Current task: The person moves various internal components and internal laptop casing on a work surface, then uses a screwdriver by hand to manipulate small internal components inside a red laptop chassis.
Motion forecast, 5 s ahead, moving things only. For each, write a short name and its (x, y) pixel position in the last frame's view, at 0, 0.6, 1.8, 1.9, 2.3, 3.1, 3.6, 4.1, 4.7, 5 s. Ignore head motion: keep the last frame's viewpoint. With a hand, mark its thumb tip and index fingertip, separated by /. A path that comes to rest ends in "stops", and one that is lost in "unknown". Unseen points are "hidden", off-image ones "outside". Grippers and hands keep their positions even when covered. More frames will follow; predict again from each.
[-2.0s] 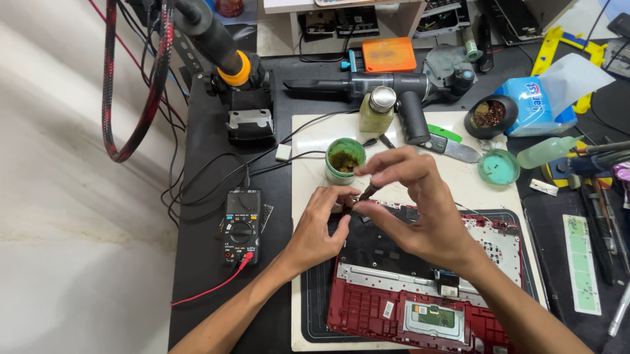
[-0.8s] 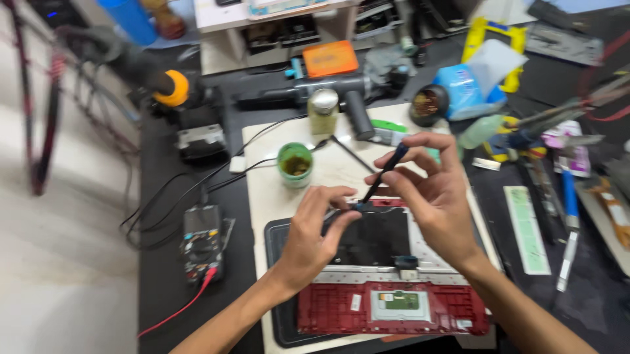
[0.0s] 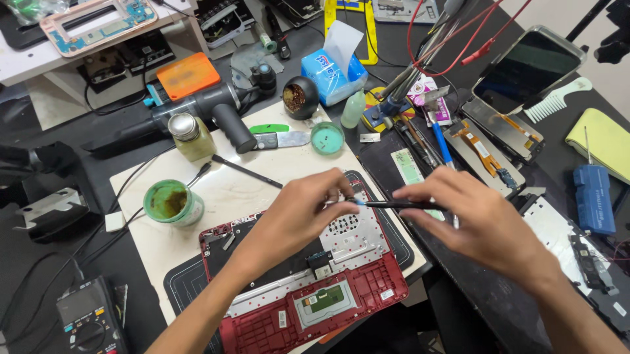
black precision screwdriver with blue ring: (384, 205) (386, 173) hidden hidden (387, 172) stops
left hand: (356, 213)/(346, 199) (320, 227)/(311, 204) (280, 264)/(276, 248) (280, 263)/(276, 248) (279, 263)/(275, 247) (359, 215)/(358, 195) (369, 191)/(375, 173) (377, 185)/(380, 170) (380, 191)/(384, 181) (377, 184)/(373, 176)
right hand: (408, 221)/(406, 198) (396, 193)/(400, 184) (371, 177)/(369, 163) (370, 176)/(369, 163) (386, 174)/(384, 169) (442, 241)/(436, 228) (443, 260)/(434, 237) (441, 265)/(438, 243) (441, 260)/(438, 237) (441, 259)/(437, 242)

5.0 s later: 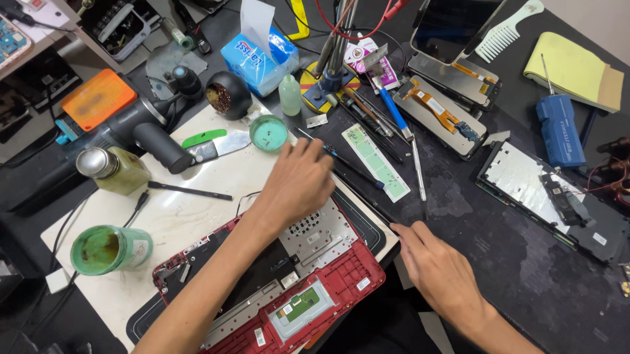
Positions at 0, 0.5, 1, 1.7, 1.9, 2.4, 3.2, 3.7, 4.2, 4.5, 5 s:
black precision screwdriver with blue ring: (343, 160) (343, 160) (356, 159) (350, 149) (362, 152) (347, 143) (313, 118) (324, 125) (412, 151) (386, 173) (348, 148)
long thin metal tweezers: (365, 200) (365, 200) hidden hidden hidden (388, 218) (461, 179) (408, 131) hidden hidden hidden
left hand: (325, 178)/(320, 170) (316, 174)/(325, 164) (308, 150)/(315, 140) (340, 167)/(345, 152) (366, 183)/(362, 159) (357, 162)/(353, 157) (336, 140)/(342, 141) (338, 142)/(344, 143) (387, 175)/(375, 155) (361, 165)/(348, 154) (315, 178)/(305, 162)
right hand: (403, 244)/(398, 226) (403, 246)/(400, 233) (380, 173)/(388, 162) (357, 153)/(359, 129) (361, 156)/(362, 129) (416, 252)/(417, 227) (488, 205)/(495, 198) (421, 140)/(435, 132) (405, 153)/(401, 140) (404, 194)/(399, 168) (359, 181)/(365, 167)

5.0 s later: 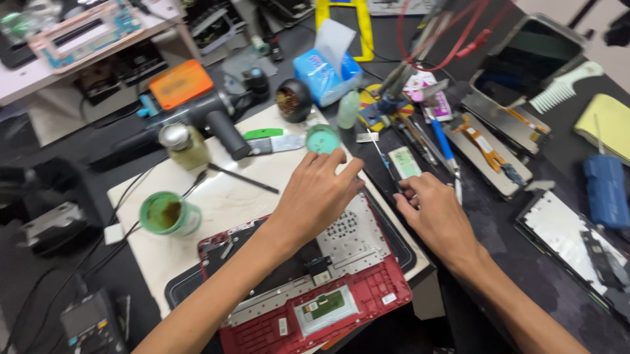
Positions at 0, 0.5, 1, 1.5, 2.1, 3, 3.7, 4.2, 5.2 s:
black precision screwdriver with blue ring: (387, 164) (370, 172) stops
red laptop chassis: (303, 273) (311, 276) (304, 259) stops
open green jar of flux: (168, 214) (168, 214) (157, 222) (153, 204) stops
round green lid: (322, 140) (322, 140) (308, 148) (293, 161) (304, 150) stops
black handheld vacuum: (192, 116) (192, 116) (192, 116) (192, 116) (177, 117) (174, 121) stops
red and white cup holding tools: hidden hidden hidden hidden hidden outside outside outside (195, 107)
left hand: (359, 186)/(353, 170) (275, 243)/(269, 228) (189, 238)/(100, 213) (173, 212)/(94, 192) (170, 212)/(101, 196) (271, 186)/(273, 175) (526, 265)/(527, 255) (506, 226)/(511, 206) (255, 140)/(210, 96)
right hand: (396, 196)/(402, 184) (365, 212)/(370, 195) (300, 163)/(311, 127) (266, 174)/(262, 133) (214, 162)/(206, 130) (459, 226)/(451, 184) outside outside (305, 82)/(299, 37)

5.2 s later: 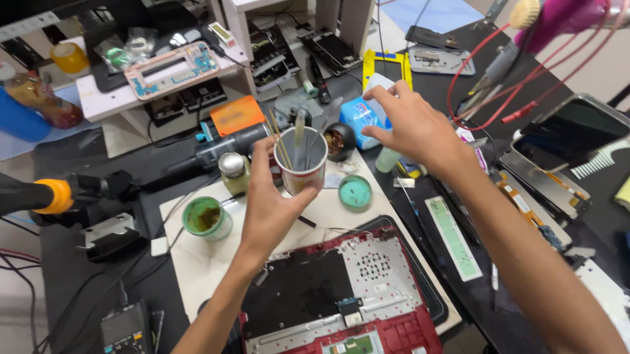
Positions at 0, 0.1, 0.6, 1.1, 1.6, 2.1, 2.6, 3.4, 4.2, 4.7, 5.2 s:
red and white cup holding tools: (302, 162) (296, 160) (274, 130) (265, 117) (305, 142) (297, 151) (245, 131) (188, 139) (298, 146) (390, 131) (401, 126)
blue tissue pack: (362, 120) (367, 121) (361, 121) (347, 101) stops
pale green squeeze bottle: (388, 159) (388, 159) (388, 159) (388, 159) (389, 179) hidden hidden (412, 119) stops
black round holder with brass wool: (338, 141) (338, 141) (338, 141) (338, 141) (338, 141) (338, 141) (338, 141) (276, 88) (283, 95) stops
left hand: (319, 185)/(287, 140) (316, 187)/(286, 141) (311, 178)/(278, 131) (303, 166)/(270, 126) (326, 179)/(295, 133) (322, 188)/(295, 141) (295, 168)/(255, 124) (275, 190)/(248, 138) (324, 184)/(308, 135) (385, 155)/(374, 117) (385, 156)/(363, 113)
right hand: (367, 136)/(368, 97) (377, 142)/(356, 91) (375, 144)/(350, 93) (363, 119)/(352, 76) (396, 189)/(395, 162) (396, 118)/(398, 117) (393, 138)/(386, 112) (284, 108)/(273, 69) (376, 116)/(363, 95) (460, 210)/(455, 197) (458, 210)/(460, 199)

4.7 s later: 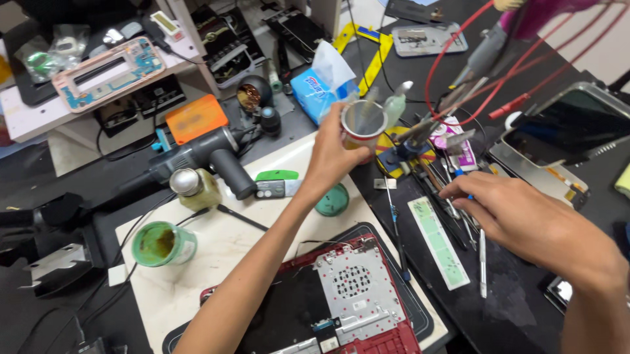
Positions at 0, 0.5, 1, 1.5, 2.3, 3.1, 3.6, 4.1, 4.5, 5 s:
red and white cup holding tools: (362, 128) (374, 123) (380, 126) stops
long thin metal tweezers: hidden hidden hidden hidden (492, 212) (492, 212) (492, 212) (492, 212) (486, 206) (521, 209)
black-handled cleaning brush: hidden (440, 174) (444, 177) (393, 120) (367, 91) (353, 89) stops
short metal hand tool: hidden hidden hidden hidden (437, 170) (439, 164) (471, 188) (360, 88) (351, 94) (351, 94)
left hand: (368, 148)/(351, 107) (367, 150)/(338, 106) (397, 173)/(382, 149) (353, 103)/(352, 73) (360, 94)/(363, 70) (392, 150)/(398, 123) (419, 191)/(440, 162) (358, 97)/(347, 65) (362, 101)/(347, 77) (441, 197)/(474, 185)
right hand: (451, 206)/(444, 190) (451, 200)/(453, 188) (447, 203)/(451, 185) (447, 197)/(450, 179) (446, 198)/(448, 186) (437, 176)/(446, 172) (437, 188)/(435, 170) (466, 176)/(469, 171) (449, 178)/(457, 176) (466, 161)/(468, 147)

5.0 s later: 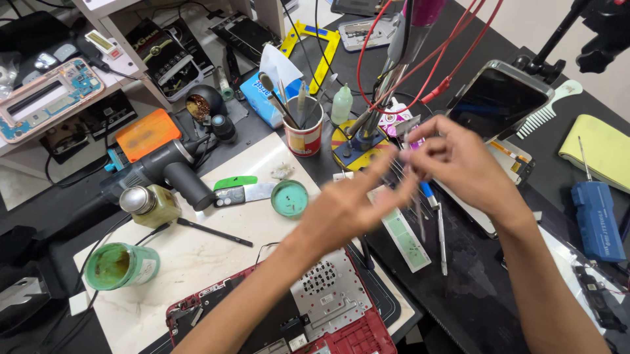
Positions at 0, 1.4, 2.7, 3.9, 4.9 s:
blue-handled craft knife: (426, 189) (410, 162) (298, 96) hidden (302, 120)
slim silver scalpel: (442, 242) (442, 242) (442, 242) (441, 238) (442, 162)
left hand: (385, 190)/(411, 175) (308, 126)/(283, 105) (309, 101)/(301, 91) (315, 115)/(306, 102) (409, 183)/(408, 183)
right hand: (407, 154)/(409, 141) (404, 163)/(418, 155) (402, 163)/(402, 151) (440, 209)/(457, 211) (451, 177)/(449, 168)

